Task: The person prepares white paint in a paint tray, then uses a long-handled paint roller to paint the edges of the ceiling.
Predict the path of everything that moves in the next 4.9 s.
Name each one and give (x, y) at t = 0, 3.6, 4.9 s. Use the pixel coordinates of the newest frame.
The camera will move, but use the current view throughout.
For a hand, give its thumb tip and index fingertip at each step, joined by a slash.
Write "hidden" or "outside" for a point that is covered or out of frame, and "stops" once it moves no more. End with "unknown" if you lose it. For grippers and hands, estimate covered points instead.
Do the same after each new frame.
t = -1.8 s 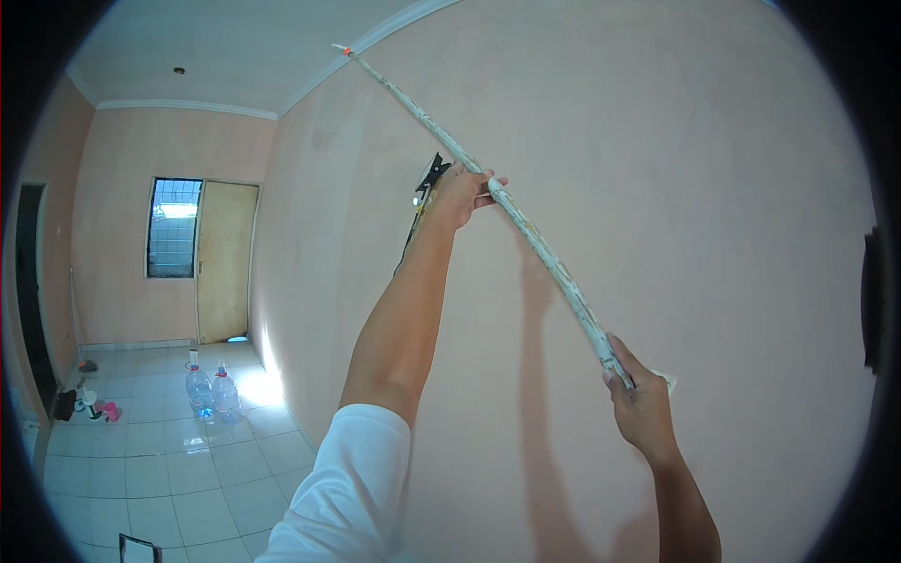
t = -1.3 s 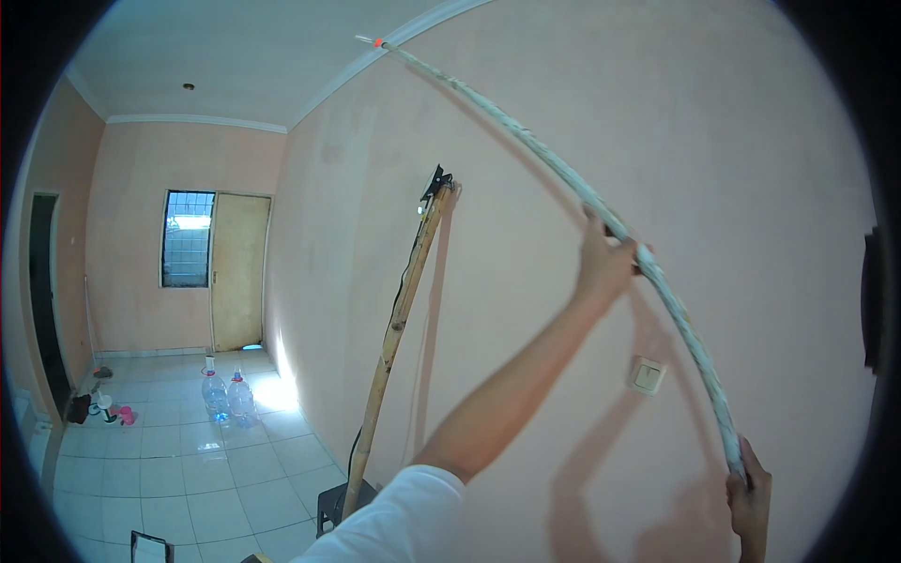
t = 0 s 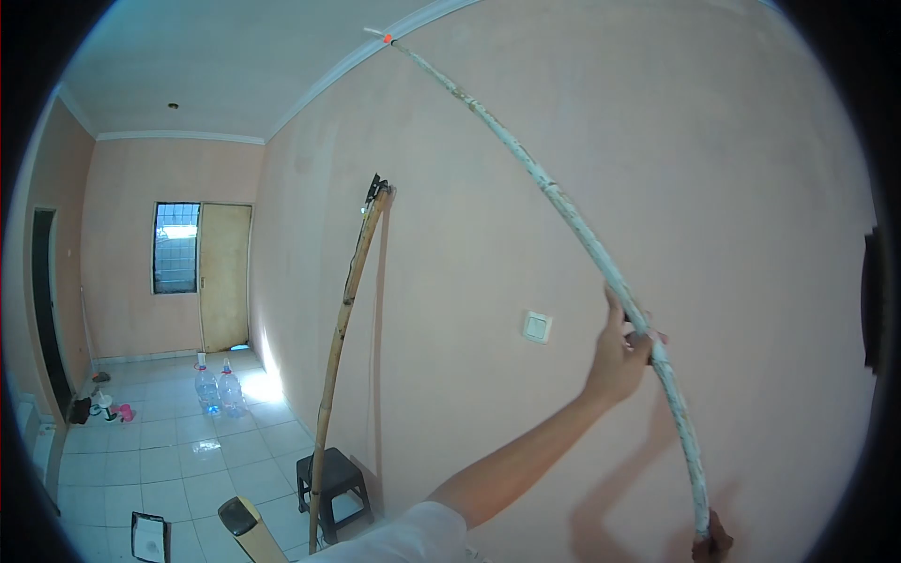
long-handled paint roller: (580, 228) hidden (321, 234)

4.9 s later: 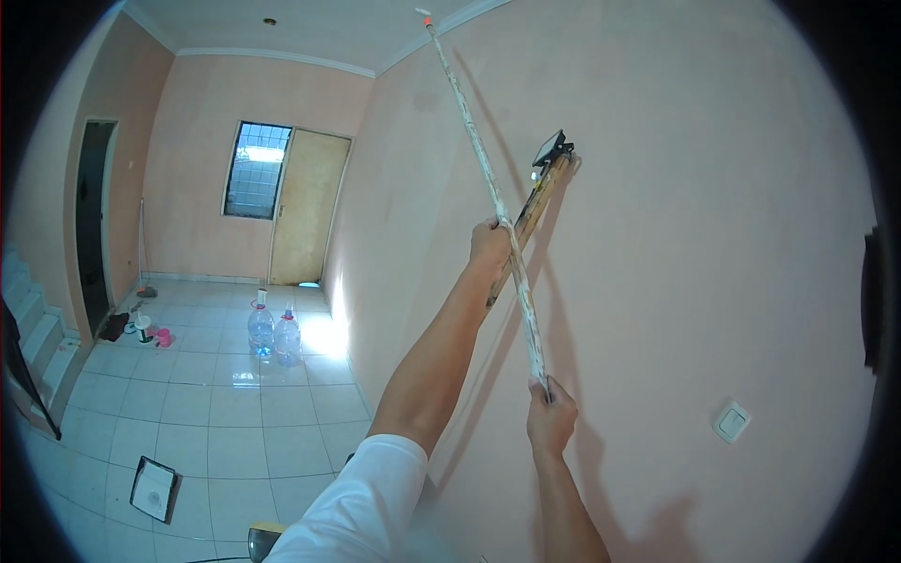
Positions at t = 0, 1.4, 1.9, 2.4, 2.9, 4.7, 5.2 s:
long-handled paint roller: (497, 201) (831, 355) (793, 342) (746, 327) (689, 312) (765, 318) (740, 312)

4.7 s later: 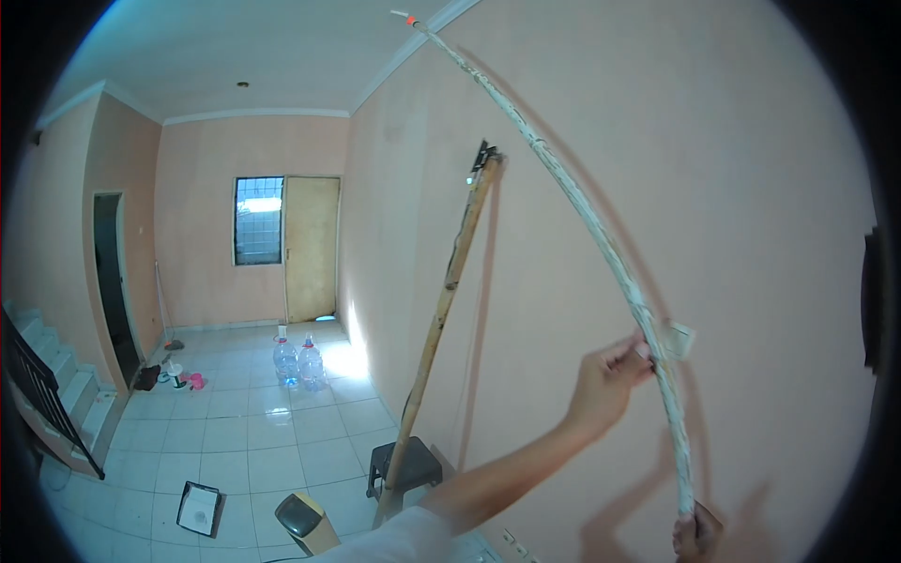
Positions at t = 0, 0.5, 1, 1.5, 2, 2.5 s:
long-handled paint roller: (591, 221) (570, 224) (551, 228) (533, 231) (449, 209) (430, 200)

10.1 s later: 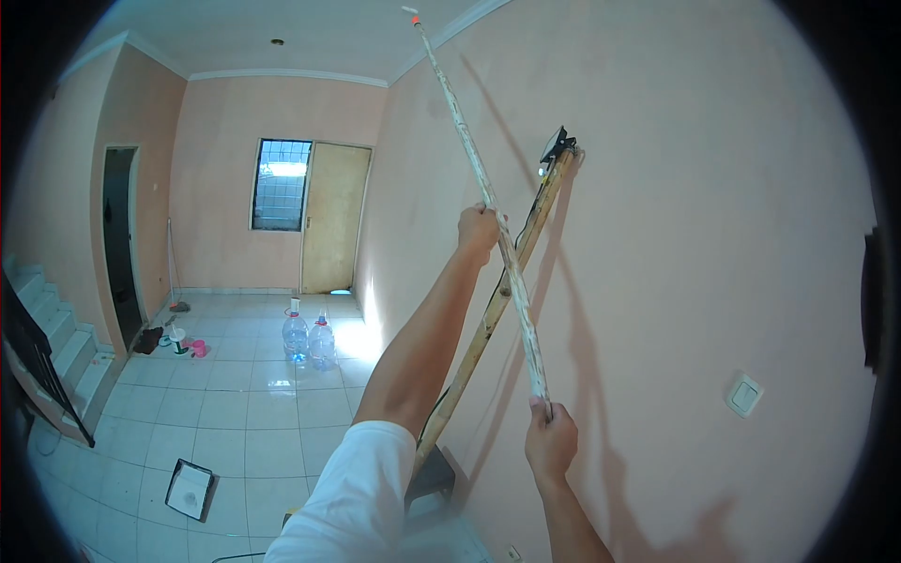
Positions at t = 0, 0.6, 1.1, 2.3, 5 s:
long-handled paint roller: (489, 200) (470, 178) (546, 217) hidden (631, 321)
left hand: (492, 208)/(498, 212) (480, 194)/(483, 190) (568, 263)/(566, 249) unknown
right hand: (535, 401)/(541, 417) (517, 349)/(520, 373) (607, 478)/(597, 497) unknown

